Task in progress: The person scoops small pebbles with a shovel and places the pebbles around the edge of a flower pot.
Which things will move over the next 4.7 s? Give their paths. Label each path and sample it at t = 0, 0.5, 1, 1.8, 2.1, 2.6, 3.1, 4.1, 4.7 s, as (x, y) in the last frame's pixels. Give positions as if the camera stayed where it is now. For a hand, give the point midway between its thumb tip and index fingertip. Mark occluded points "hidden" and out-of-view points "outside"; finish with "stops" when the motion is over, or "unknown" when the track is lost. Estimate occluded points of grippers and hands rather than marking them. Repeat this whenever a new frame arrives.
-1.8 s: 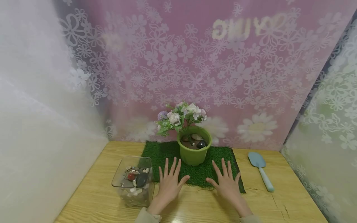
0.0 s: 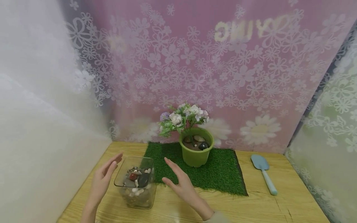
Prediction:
clear square container of pebbles: (137, 183) (137, 183) (136, 183) (140, 184) (144, 184) (155, 185) (166, 186) (190, 188) (195, 188)
left hand: (124, 157) (126, 164) (125, 164) (129, 165) (134, 166) (144, 167) (156, 168) (180, 170) (183, 170)
right hand: (168, 167) (154, 173) (153, 173) (158, 174) (162, 176) (173, 177) (185, 178) (210, 179) (213, 179)

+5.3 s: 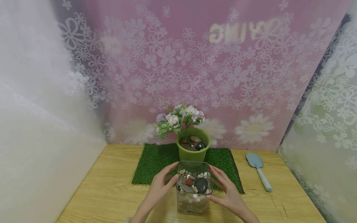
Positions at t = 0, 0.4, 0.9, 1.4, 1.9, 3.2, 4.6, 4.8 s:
light blue garden shovel: (258, 168) (258, 168) (258, 168) (258, 168) (258, 168) (261, 164) (228, 149) (224, 151)
right hand: (212, 178) (212, 178) (222, 172) (250, 161) (263, 170) (270, 169) (244, 146) (240, 147)

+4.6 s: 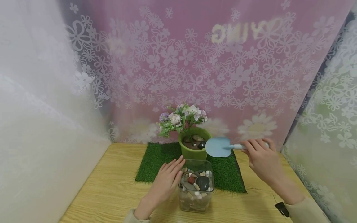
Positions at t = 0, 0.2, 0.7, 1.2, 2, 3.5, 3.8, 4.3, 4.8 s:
light blue garden shovel: (228, 147) (224, 148) (216, 158) (212, 162) (202, 168) (205, 172) (203, 171) stops
right hand: (246, 145) (241, 146) (230, 153) (223, 156) (212, 163) (219, 168) (217, 169) stops

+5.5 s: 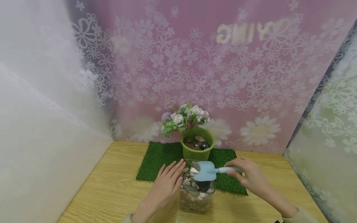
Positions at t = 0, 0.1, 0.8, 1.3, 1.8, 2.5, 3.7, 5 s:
light blue garden shovel: (214, 171) (215, 170) (221, 151) (218, 138) (214, 136) (221, 137) (205, 171) (202, 175)
small bunch of white and brown pebbles: (195, 168) (196, 167) (204, 147) (204, 136) (196, 143) (196, 143) hidden hidden
right hand: (229, 170) (230, 170) (237, 152) (231, 138) (224, 133) (234, 136) (216, 161) (215, 169)

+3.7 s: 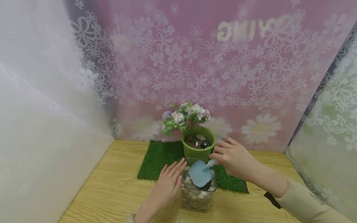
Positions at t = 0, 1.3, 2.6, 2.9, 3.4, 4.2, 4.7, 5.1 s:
light blue garden shovel: (206, 169) (203, 174) (216, 144) (212, 140) (204, 140) (210, 135) (220, 144) (226, 150)
flat gray pebble: hidden (188, 181) (200, 143) (199, 140) (191, 142) stops
right hand: (217, 160) (216, 167) (230, 143) (226, 139) (215, 139) (221, 134) (234, 143) (241, 149)

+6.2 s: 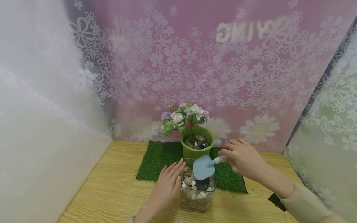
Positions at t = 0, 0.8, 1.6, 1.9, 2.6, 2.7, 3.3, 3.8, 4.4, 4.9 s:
light blue garden shovel: (211, 164) (197, 171) (203, 174) (202, 173) (203, 172) (203, 172) (211, 172) (215, 162) (218, 138) (209, 132)
small white and tan pebbles: hidden hidden (187, 182) (188, 183) (187, 179) (188, 178) (196, 177) (200, 165) (204, 139) (200, 137)
right hand: (224, 157) (207, 163) (215, 167) (214, 168) (216, 167) (217, 168) (226, 169) (231, 161) (230, 138) (220, 131)

